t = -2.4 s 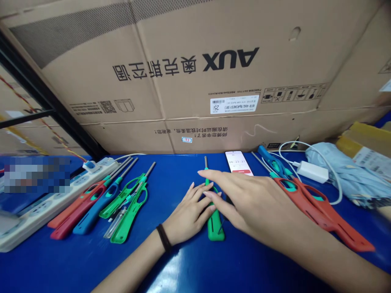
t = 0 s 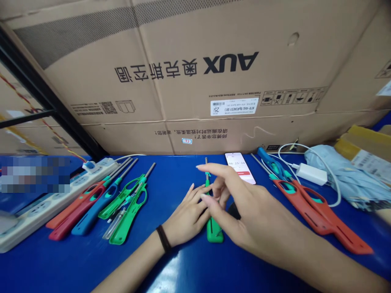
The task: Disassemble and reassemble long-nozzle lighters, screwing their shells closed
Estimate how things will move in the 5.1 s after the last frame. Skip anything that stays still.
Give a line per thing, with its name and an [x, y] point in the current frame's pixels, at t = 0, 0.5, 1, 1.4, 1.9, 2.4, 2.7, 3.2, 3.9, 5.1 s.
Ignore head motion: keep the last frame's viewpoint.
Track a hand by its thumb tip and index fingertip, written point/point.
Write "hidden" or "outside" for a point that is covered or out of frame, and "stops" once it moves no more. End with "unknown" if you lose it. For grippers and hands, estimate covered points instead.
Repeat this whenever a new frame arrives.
black and yellow screwdriver: [235, 211] [235, 206] [234, 209] [226, 216] [233, 208] [236, 205] [242, 207] [225, 205] [222, 201] [222, 198]
right hand: [208, 195]/[199, 166] [238, 215]/[216, 155] [218, 209]/[209, 187] [239, 226]/[213, 213] [235, 217]/[212, 196] [214, 198]/[205, 176] [235, 210]/[221, 188] [212, 217]/[201, 185] [209, 213]/[203, 184] [223, 211]/[211, 196]

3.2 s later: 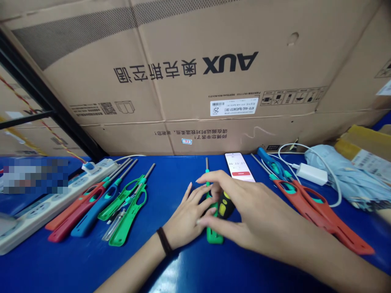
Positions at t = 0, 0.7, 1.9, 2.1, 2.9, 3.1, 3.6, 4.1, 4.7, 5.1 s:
black and yellow screwdriver: [226, 206] [222, 202] [223, 199] [224, 197] [226, 196] [229, 190] [236, 179] [244, 175] [222, 181] [222, 186]
green lighter body shell: [213, 228] [213, 228] [213, 228] [213, 228] [213, 228] [213, 228] [213, 228] [213, 228] [211, 217] [203, 217]
left hand: [213, 211]/[222, 199] [212, 211]/[221, 202] [214, 210]/[218, 209] [214, 211]/[217, 210] [214, 210]/[222, 200] [212, 208]/[221, 198] [221, 216]/[220, 217] [195, 201]/[188, 212] [206, 201]/[203, 202] [206, 196]/[201, 192]
right hand: [213, 218]/[201, 186] [209, 214]/[203, 185] [224, 212]/[211, 197] [224, 212]/[211, 195] [226, 210]/[210, 191] [228, 207]/[210, 185] [231, 190]/[221, 169] [239, 179]/[232, 163] [208, 187]/[218, 190] [200, 184]/[215, 189]

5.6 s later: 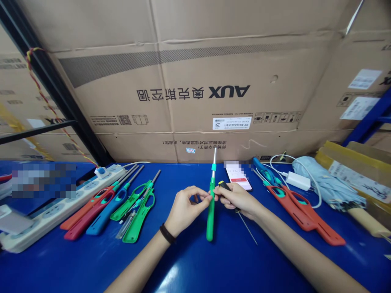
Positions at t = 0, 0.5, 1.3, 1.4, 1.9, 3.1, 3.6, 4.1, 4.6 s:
black and yellow screwdriver: [227, 193] [229, 206] [229, 211] [229, 210] [229, 210] [224, 202] [221, 207] [227, 212] [229, 212]
green lighter body shell: [211, 213] [204, 221] [202, 213] [203, 220] [205, 217] [208, 229] [209, 242] [208, 236] [213, 233]
left hand: [210, 197]/[210, 199] [209, 204]/[208, 205] [215, 205]/[212, 195] [215, 206]/[212, 199] [217, 203]/[209, 200] [211, 200]/[208, 189] [210, 204]/[218, 202] [214, 201]/[219, 196] [218, 199]/[221, 199]
right hand: [213, 191]/[216, 198] [214, 193]/[215, 201] [212, 198]/[213, 204] [214, 194]/[213, 200] [214, 194]/[214, 199] [212, 210]/[214, 219] [208, 215]/[210, 225] [208, 201]/[211, 210] [211, 201]/[214, 209]

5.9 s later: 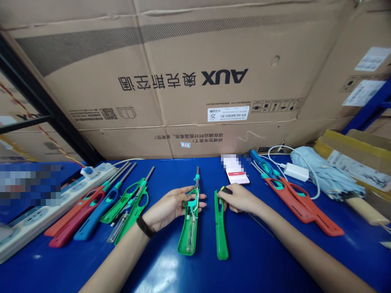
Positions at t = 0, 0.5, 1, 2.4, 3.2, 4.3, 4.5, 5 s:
black and yellow screwdriver: [227, 192] [212, 186] [218, 180] [229, 186] [232, 182] [234, 185] [234, 183] [218, 192]
green lighter body shell: [188, 227] [196, 238] [179, 212] [179, 196] stops
lighter nozzle and fuel tank assembly: [195, 208] [202, 216] [203, 194] [210, 194] [211, 186] [212, 189] [213, 188] [202, 209]
teal lighter trigger: [192, 205] [199, 211] [199, 234] hidden hidden hidden hidden hidden
left hand: [198, 196]/[200, 188] [206, 203]/[210, 199] [182, 192]/[185, 187] unknown
right hand: [217, 195]/[223, 203] [196, 189]/[207, 195] [204, 166]/[206, 176] [210, 178]/[213, 182] [215, 174]/[217, 177] [214, 174]/[218, 186] [214, 172]/[217, 185] [199, 190]/[205, 203]

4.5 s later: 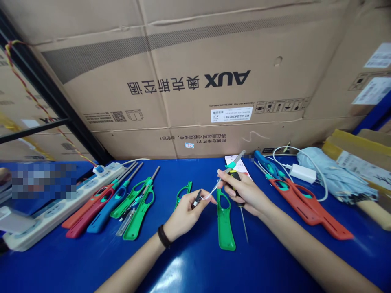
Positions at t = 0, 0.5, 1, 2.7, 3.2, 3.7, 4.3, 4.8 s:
black and yellow screwdriver: [236, 182] [220, 191] [237, 203] hidden hidden hidden [220, 169] [234, 188]
green lighter body shell: [183, 194] [183, 194] [183, 205] [164, 177] [162, 179] [159, 179] [155, 190] [155, 190]
green lighter shell half: [225, 223] [225, 223] [225, 223] [179, 180] [179, 180] [177, 184] [173, 183] [173, 183]
lighter nozzle and fuel tank assembly: [215, 187] [205, 208] [197, 200] [173, 172] [174, 173] [172, 175] [165, 186] [165, 186]
green long-nozzle lighter: hidden hidden hidden hidden hidden [292, 210] [217, 194] [212, 193]
orange long-nozzle lighter: hidden hidden hidden hidden hidden [288, 218] [221, 186] [221, 186]
left hand: [212, 196]/[214, 204] [199, 200]/[202, 188] [196, 218]/[182, 190] [180, 185]/[182, 174] [179, 186]/[183, 178] [181, 187]/[185, 179] [198, 192]/[201, 190] [215, 205]/[211, 178]
right hand: [217, 171]/[220, 184] [202, 189]/[208, 202] [224, 207]/[227, 195] unknown

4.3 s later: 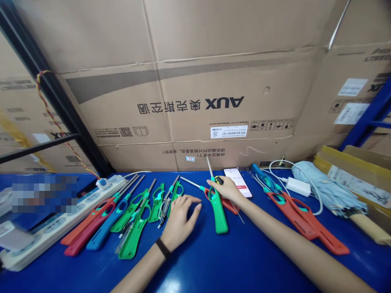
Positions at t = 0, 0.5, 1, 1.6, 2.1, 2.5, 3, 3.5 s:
black and yellow screwdriver: [220, 182] [234, 201] [243, 203] [257, 208] [206, 202] [199, 205] [197, 206] [197, 202]
green long-nozzle lighter: [218, 208] [213, 207] [213, 223] [217, 236] [212, 237] [210, 242] [211, 243] [220, 241]
left hand: [200, 205]/[203, 204] [216, 219]/[212, 192] [213, 236]/[201, 236] [203, 250]/[210, 224] [193, 251]/[195, 229] [192, 251]/[193, 233] stops
right hand: [207, 182]/[216, 186] [222, 187]/[224, 188] unknown

